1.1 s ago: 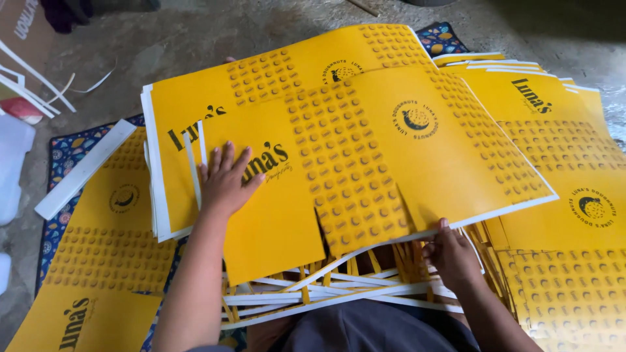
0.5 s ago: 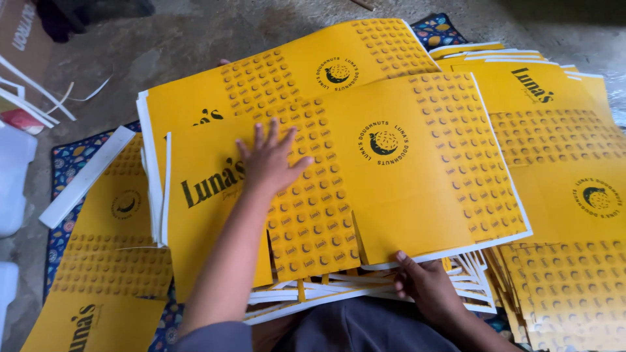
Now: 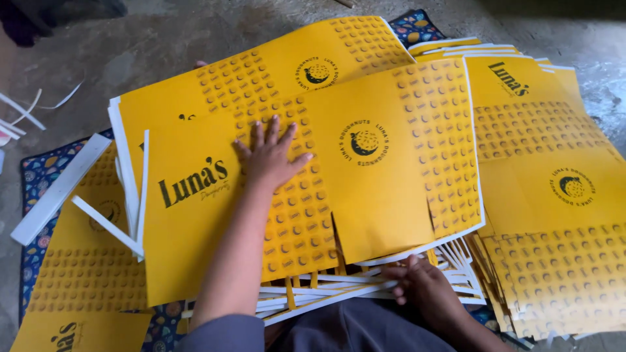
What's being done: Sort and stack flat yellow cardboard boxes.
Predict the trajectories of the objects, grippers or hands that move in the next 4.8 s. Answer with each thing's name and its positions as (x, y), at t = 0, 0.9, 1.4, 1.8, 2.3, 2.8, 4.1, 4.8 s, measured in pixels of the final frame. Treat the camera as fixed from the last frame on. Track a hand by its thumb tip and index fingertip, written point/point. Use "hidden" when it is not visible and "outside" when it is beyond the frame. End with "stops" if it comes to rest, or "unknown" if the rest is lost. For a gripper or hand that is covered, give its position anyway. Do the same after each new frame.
flat yellow Luna's cardboard box: (311, 183) (280, 181) (273, 186) (274, 186) (270, 188) (268, 189) (269, 185) (270, 181)
white cardboard trim strip: (455, 236) (458, 268) (460, 281) (459, 277) (460, 281) (452, 274) (447, 275) (441, 284)
left hand: (311, 152)/(293, 122) (270, 162)/(260, 131) (268, 148)/(251, 139) stops
right hand: (412, 259)/(398, 271) (477, 259)/(454, 260) (460, 266)/(454, 274) (476, 231)/(450, 231) (453, 216)/(449, 219) (441, 167)/(435, 172) (447, 129)/(442, 138) (439, 178)/(423, 180)

